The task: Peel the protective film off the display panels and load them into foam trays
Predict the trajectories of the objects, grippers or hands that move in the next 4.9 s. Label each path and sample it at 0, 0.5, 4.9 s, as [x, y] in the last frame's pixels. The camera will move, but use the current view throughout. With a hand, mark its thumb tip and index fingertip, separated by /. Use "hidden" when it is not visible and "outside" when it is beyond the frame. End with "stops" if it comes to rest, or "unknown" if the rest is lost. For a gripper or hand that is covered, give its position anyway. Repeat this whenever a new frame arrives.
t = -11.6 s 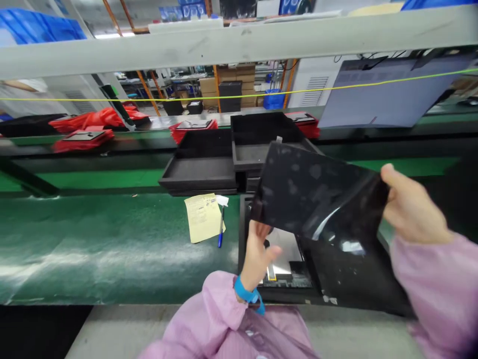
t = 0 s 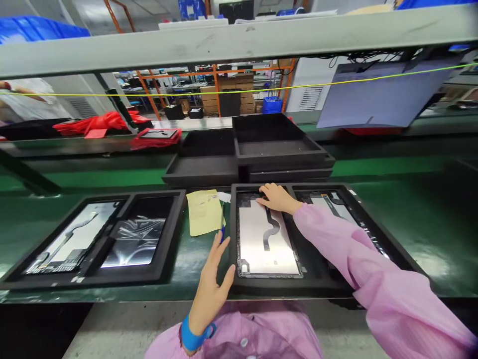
display panel with black front and silver back: [267, 235] [280, 236] [323, 183]
clear protective film: hidden [282, 231] [324, 226]
left hand: [229, 262]/[228, 238] [229, 226]/[253, 220] [292, 229]/[268, 173]
right hand: [256, 199]/[259, 194] [342, 254]/[332, 244] unknown

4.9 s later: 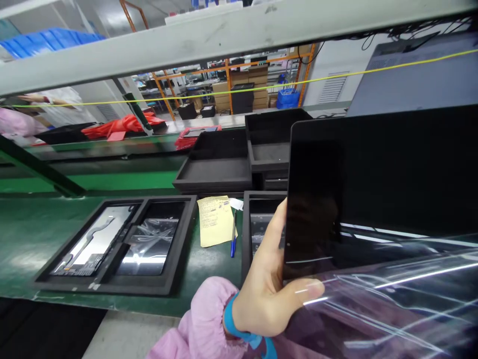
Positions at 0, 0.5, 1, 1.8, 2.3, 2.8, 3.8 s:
display panel with black front and silver back: [381, 224] [383, 249] [307, 261] [317, 310] [301, 262] [314, 240] [153, 207]
clear protective film: [388, 299] [379, 302] [307, 294] [254, 218] [252, 208] [256, 187] [157, 197]
left hand: [329, 284]/[291, 197] [294, 290]/[266, 222] [263, 288]/[222, 224] [216, 242]/[219, 208] [223, 232]/[224, 205] unknown

